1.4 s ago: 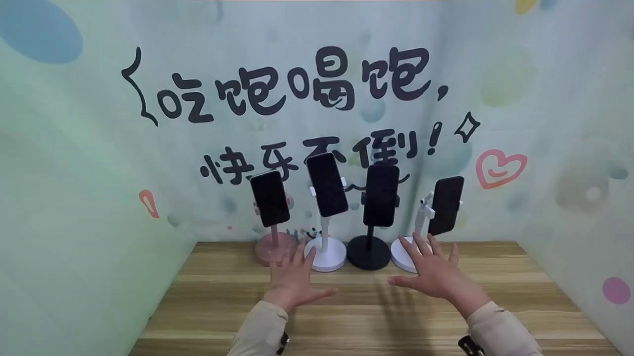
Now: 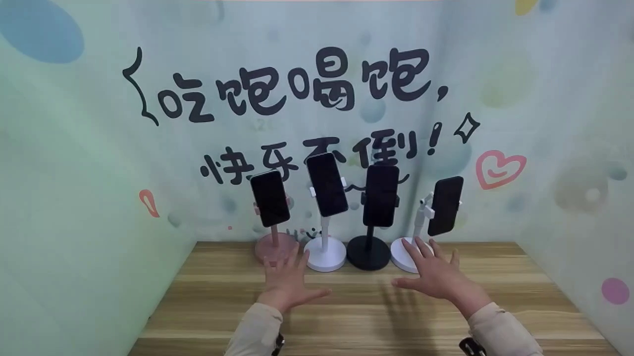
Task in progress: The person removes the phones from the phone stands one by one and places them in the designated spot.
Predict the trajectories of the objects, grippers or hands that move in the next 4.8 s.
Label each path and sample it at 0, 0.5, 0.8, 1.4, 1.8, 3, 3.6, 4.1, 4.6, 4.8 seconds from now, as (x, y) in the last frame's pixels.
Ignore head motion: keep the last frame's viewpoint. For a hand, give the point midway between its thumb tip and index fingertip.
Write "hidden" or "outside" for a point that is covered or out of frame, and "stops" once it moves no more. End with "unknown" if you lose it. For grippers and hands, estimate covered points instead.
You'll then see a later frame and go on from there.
right hand: (396, 254) (397, 255) (398, 255) (400, 256) (401, 257) (405, 262) stops

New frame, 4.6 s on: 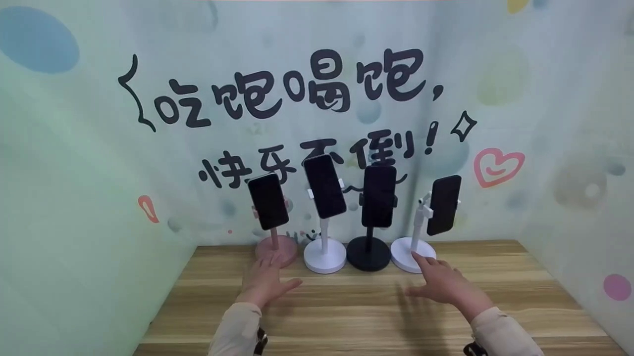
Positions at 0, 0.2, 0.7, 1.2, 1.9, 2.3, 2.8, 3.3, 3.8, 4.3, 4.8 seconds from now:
left hand: (290, 260) (290, 258) (290, 255) (287, 251) (283, 249) (281, 251) (282, 249) (276, 248) (275, 245) (275, 240) (274, 239)

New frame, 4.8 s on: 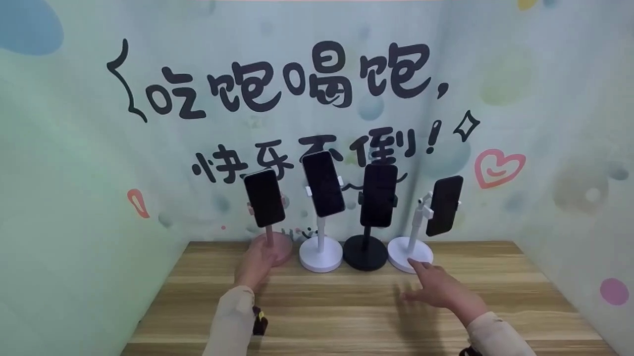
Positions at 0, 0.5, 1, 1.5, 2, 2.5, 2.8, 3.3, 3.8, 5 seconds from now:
pink phone stand: (269, 236) (269, 236) (269, 236) (269, 236) (270, 236) (267, 238) (261, 237) (273, 242) (283, 255) (287, 263)
black-screen phone with pale green edge: (265, 198) (265, 198) (265, 198) (265, 198) (265, 197) (266, 202) (263, 193) (269, 191) (292, 210) (300, 224)
left hand: (269, 237) (269, 234) (266, 232) (265, 224) (267, 218) (261, 217) (258, 210) (268, 213) (282, 230) (286, 240)
right hand: (402, 271) (404, 272) (401, 272) (397, 273) (397, 273) (396, 272) (397, 272) (386, 270) (386, 271) (371, 276)

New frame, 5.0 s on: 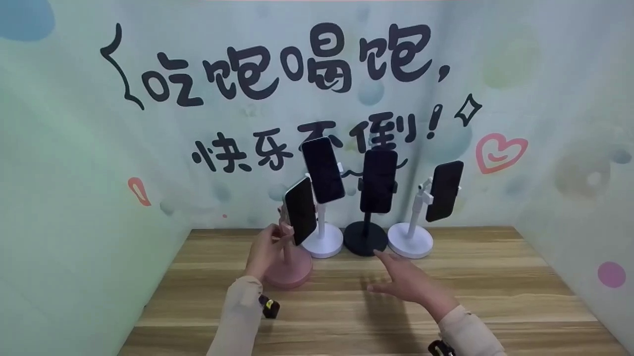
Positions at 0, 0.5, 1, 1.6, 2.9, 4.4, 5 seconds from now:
left hand: (287, 226) (278, 227) (276, 227) (285, 226) (292, 219) (291, 215) (292, 214)
right hand: (371, 261) (363, 260) (357, 260) (352, 261) (340, 259) (313, 239) (312, 231)

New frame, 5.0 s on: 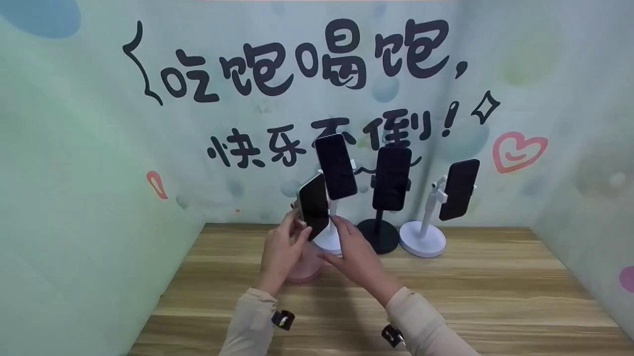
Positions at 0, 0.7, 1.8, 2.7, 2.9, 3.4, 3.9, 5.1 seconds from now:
right hand: (324, 227) (321, 223) (313, 211) (311, 213) (311, 213) (309, 211) (311, 212) (313, 219)

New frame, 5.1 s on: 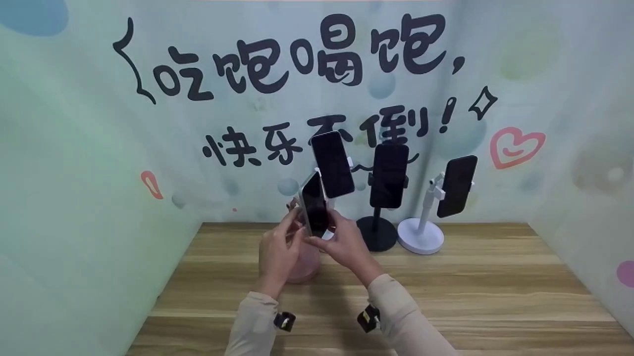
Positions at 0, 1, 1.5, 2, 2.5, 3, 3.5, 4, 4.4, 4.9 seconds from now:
black-screen phone with pale green edge: (314, 205) (313, 206) (311, 208) (315, 214) (319, 216) (321, 218) (324, 219) (327, 221) stops
left hand: (299, 210) (299, 210) (297, 211) (293, 219) (291, 222) (288, 225) (289, 227) (291, 230) stops
right hand: (310, 218) (310, 219) (309, 220) (313, 225) (318, 226) (321, 226) (324, 228) (326, 229) stops

